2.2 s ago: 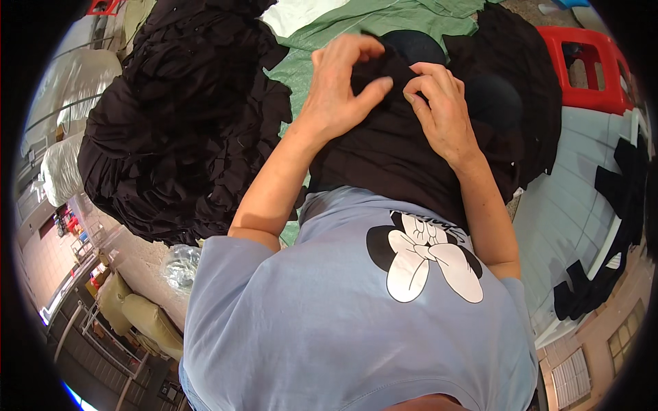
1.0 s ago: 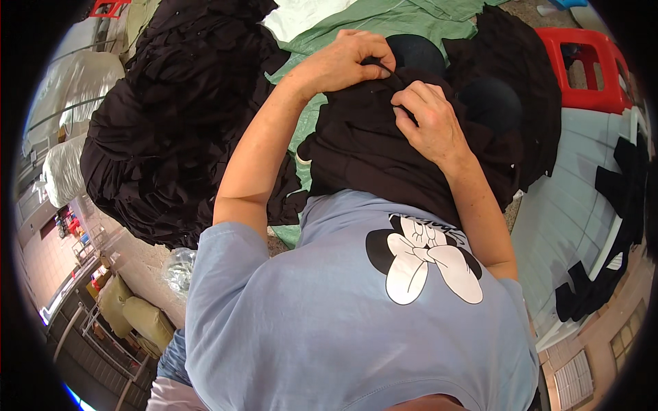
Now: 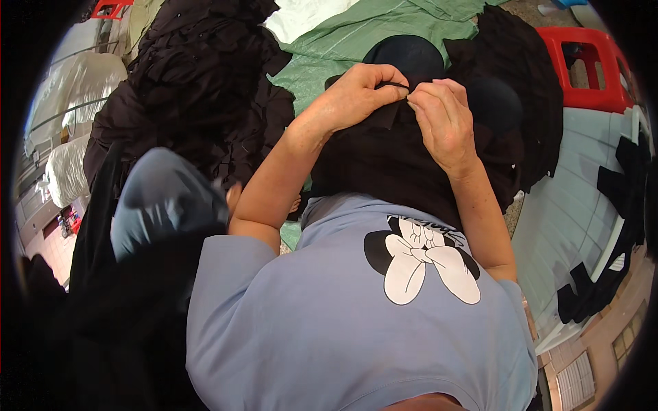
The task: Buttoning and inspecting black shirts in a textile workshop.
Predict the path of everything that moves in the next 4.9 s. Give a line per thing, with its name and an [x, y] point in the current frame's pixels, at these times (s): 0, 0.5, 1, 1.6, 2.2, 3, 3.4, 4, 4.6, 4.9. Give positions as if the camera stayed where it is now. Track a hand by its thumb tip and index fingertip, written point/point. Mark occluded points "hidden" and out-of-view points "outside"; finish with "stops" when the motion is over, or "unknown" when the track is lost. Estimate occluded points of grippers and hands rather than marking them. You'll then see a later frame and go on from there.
black button-up shirt: [386, 144] [387, 149] [391, 149] [389, 154] [399, 151] outside hidden hidden hidden hidden
black button-up shirt: hidden hidden hidden hidden hidden [376, 142] [379, 156] [397, 174] [401, 184] [418, 182]
left hand: [402, 93]/[406, 94] [400, 109]/[403, 98] [394, 110]/[394, 99] [392, 110]/[391, 98] [394, 130]/[396, 94] unknown
right hand: [413, 103]/[414, 98] [409, 112]/[412, 104] [405, 111]/[409, 101] [409, 110]/[412, 109] [422, 108]/[428, 109] [401, 144]/[410, 110] [397, 151]/[399, 124] [419, 153]/[426, 143] [424, 164]/[432, 159] [435, 157]/[440, 155]

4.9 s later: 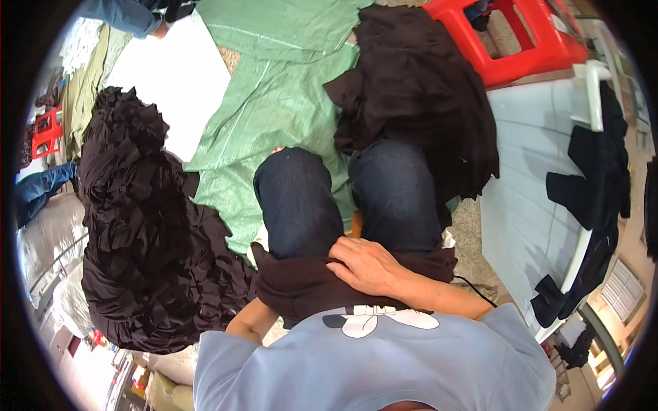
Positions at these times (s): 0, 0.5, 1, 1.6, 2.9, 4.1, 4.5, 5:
black button-up shirt: [329, 283] [312, 238] [314, 242] [342, 192] [339, 219] [349, 207] [370, 199] [373, 202]
left hand: [309, 250]/[318, 247] [215, 207]/[222, 199] [236, 252]/[223, 195] [291, 260]/[285, 248] [298, 259]/[301, 253] [308, 270]/[305, 264] [295, 241]/[299, 231] [288, 234]/[296, 231]
right hand: [329, 264]/[337, 256] [345, 255]/[347, 231] [401, 260]/[381, 233] [378, 242]/[359, 235] [326, 273]/[314, 282] [327, 262]/[317, 261] [313, 263]/[304, 265] [307, 254]/[303, 258]

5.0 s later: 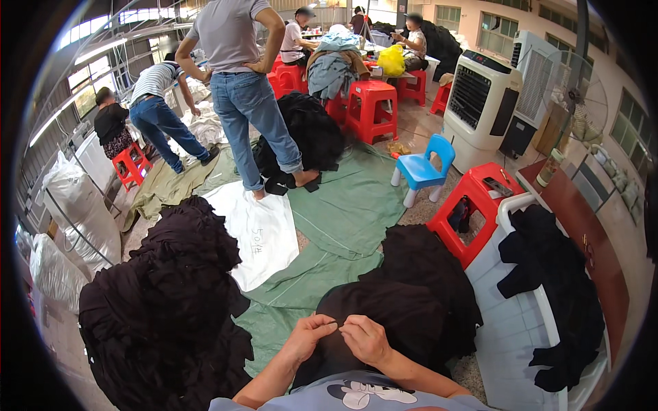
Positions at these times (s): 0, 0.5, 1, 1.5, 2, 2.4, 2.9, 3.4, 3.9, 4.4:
black button-up shirt: [386, 313] [383, 312] [384, 313] [374, 311] [388, 310] [360, 314] [359, 313] [363, 310] [366, 309] [358, 309]
left hand: [332, 325]/[337, 325] [332, 327]/[336, 328] [337, 334]/[338, 328] [345, 336]/[347, 330] [337, 329]/[335, 326] [321, 304]/[325, 300] [315, 291]/[322, 294] [312, 283]/[318, 286] [313, 287]/[318, 290] [323, 306]/[326, 308]
right hand: [343, 333]/[343, 327] [340, 334]/[340, 329] [344, 334]/[346, 329] [351, 336]/[354, 332] [366, 320]/[363, 317] [356, 301]/[358, 307] [347, 327]/[332, 319] [340, 318]/[334, 315] [331, 317]/[322, 312] [337, 316]/[332, 310]

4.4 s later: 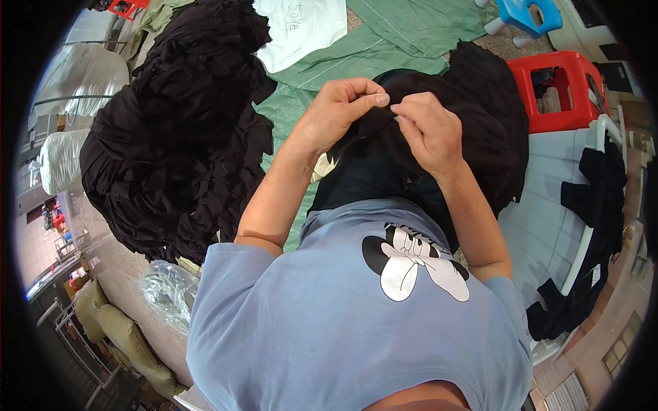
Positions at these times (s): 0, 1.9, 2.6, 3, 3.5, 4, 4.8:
black button-up shirt: [432, 118] [431, 114] [447, 132] [456, 133] [451, 131] [443, 128] [433, 119]
left hand: [384, 98]/[385, 102] [393, 130]/[395, 124] [387, 138]/[390, 128] [381, 133]/[381, 125] [387, 120]/[393, 112] [387, 110]/[390, 106] [380, 81]/[381, 82]
right hand: [399, 118]/[398, 108] [404, 139]/[403, 131] [398, 138]/[401, 126] [392, 135]/[397, 128] [409, 122]/[410, 117] [408, 113]/[406, 106] [392, 127]/[388, 120]

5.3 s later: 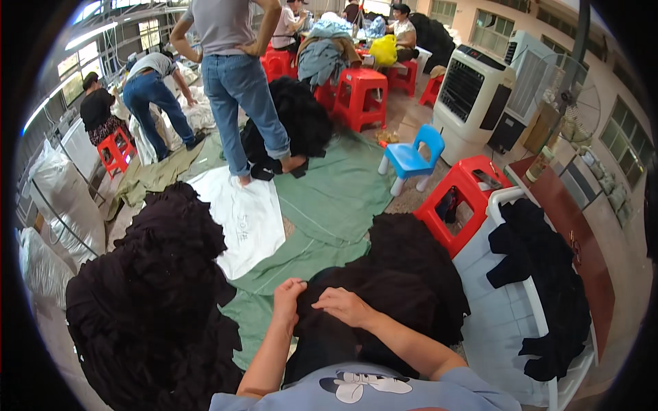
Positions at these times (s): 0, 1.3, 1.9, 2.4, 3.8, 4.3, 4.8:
black button-up shirt: [365, 298] [376, 295] [376, 294] [375, 299] [185, 217] hidden hidden
left hand: [303, 284]/[303, 283] [316, 305]/[320, 304] [319, 313]/[321, 306] [322, 318]/[322, 310] [247, 162]/[244, 166] [220, 262]/[221, 257] [247, 338]/[246, 337]
right hand: [324, 311]/[315, 306] [325, 314]/[323, 309] [325, 312]/[323, 307] [331, 315]/[330, 310] [374, 313]/[370, 309] [424, 285]/[440, 271] [427, 281]/[449, 268]

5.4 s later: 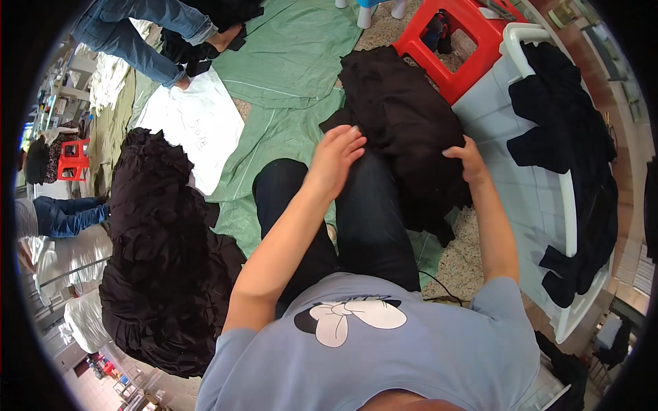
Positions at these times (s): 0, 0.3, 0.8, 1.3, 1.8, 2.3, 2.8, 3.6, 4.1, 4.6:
stack of black button-up shirts: [416, 144] [448, 197] [306, 278] [273, 257] [265, 269] [259, 290] [272, 274] [262, 277] [266, 269] [268, 269]
left hand: [351, 127]/[353, 125] [406, 110]/[439, 127] [231, 208]/[252, 162] [262, 264]/[257, 246] [281, 310]/[283, 305] [293, 279]/[292, 266] [291, 255]/[289, 247] [288, 250]/[294, 250] [299, 254]/[301, 249] [304, 263]/[301, 251]
right hand: [447, 156]/[440, 144] [476, 253]/[463, 207] [453, 300]/[438, 262] [399, 222]/[377, 192] [314, 279]/[291, 275] [336, 310]/[327, 308] [329, 265]/[311, 268] [309, 256]/[297, 260] [310, 257]/[303, 261] [317, 251]/[309, 246]

